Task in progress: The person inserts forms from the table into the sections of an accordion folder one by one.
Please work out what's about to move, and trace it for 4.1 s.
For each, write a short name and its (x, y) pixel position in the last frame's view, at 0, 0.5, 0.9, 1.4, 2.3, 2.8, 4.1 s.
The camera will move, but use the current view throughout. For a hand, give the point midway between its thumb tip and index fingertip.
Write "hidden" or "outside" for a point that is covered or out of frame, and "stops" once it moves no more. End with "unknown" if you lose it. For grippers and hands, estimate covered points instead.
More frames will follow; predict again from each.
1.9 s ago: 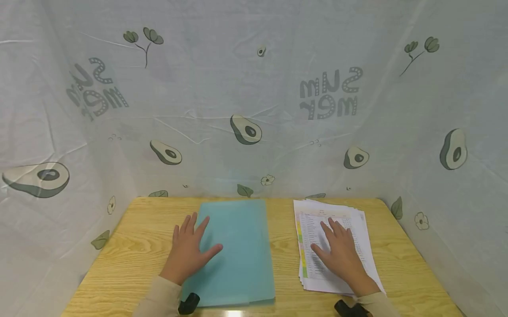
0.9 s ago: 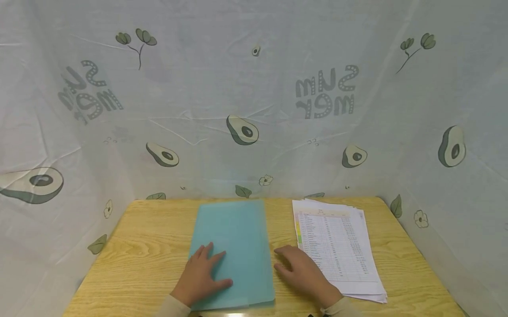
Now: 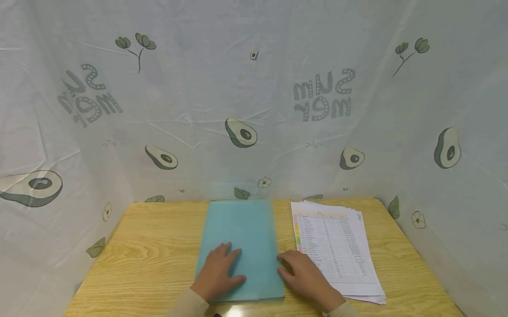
left hand: (249, 264) (278, 283) (275, 277) (271, 268) (265, 249) (258, 248) (242, 238)
right hand: (282, 263) (284, 259) (289, 268) (280, 277) stops

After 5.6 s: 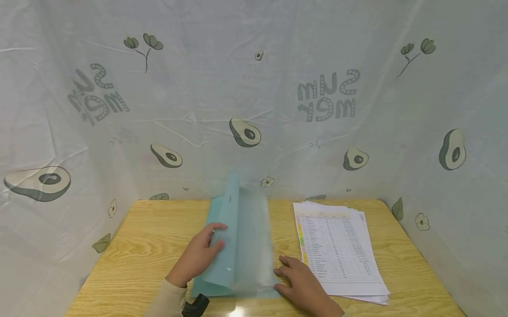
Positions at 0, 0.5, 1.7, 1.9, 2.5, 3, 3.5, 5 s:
left hand: (232, 233) (227, 236) (225, 229) (227, 229) (223, 226) stops
right hand: (279, 279) (279, 279) (278, 278) (280, 278) (321, 252) (361, 245) (365, 254) (362, 247)

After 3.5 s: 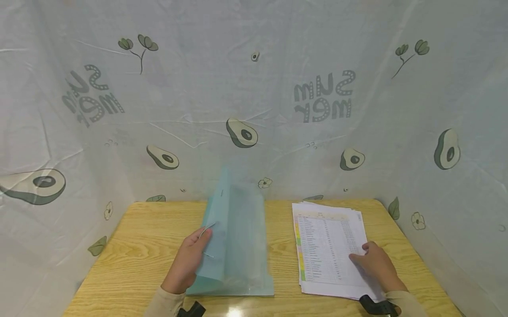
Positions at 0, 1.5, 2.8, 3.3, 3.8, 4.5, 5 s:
printed form with colored margin: (331, 248) (325, 249) (323, 240) (323, 235) (324, 225) (311, 218) (298, 214)
left hand: (219, 228) (220, 227) (222, 227) (225, 229) (226, 230) (229, 229) (231, 231)
right hand: (363, 253) (359, 247) (358, 236) (358, 231) (360, 221) (348, 212) (334, 204)

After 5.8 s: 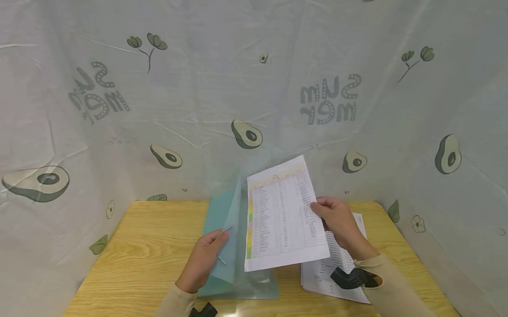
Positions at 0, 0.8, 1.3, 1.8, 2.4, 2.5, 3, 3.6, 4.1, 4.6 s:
printed form with colored margin: (282, 215) (269, 227) (265, 230) (262, 231) (260, 233) (259, 233) (255, 234) (253, 234) (254, 233) (250, 236)
right hand: (315, 204) (301, 214) (295, 218) (292, 219) (293, 223) (291, 223) (283, 225) (279, 223) (282, 224) (274, 233)

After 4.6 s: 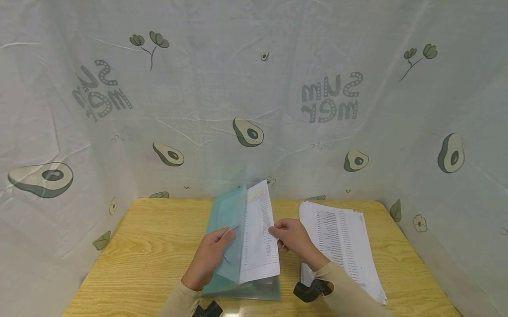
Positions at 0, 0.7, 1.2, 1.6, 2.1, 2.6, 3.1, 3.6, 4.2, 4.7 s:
black-and-white printed form: (338, 248) (338, 248) (338, 248) (338, 248) (338, 248) (337, 249) (334, 249) (332, 248) (330, 244) (326, 242)
right hand: (274, 231) (261, 233) (266, 232) (303, 236) (348, 243) (371, 255) (369, 259) (371, 253) (366, 242) (360, 237)

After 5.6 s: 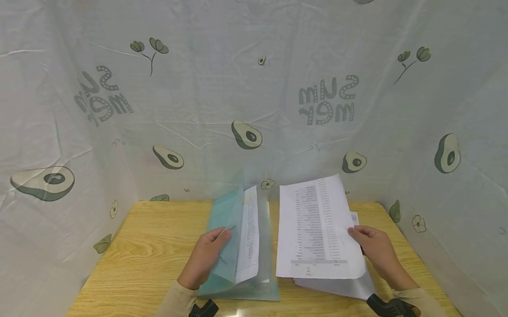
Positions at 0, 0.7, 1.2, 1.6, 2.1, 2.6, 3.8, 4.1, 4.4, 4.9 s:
black-and-white printed form: (317, 229) (303, 230) (289, 231) (279, 231) (269, 233) (269, 233) (265, 234) stops
right hand: (353, 229) (339, 230) (323, 230) (313, 229) (301, 229) (291, 230) (276, 231) (272, 233) (271, 233) (285, 236)

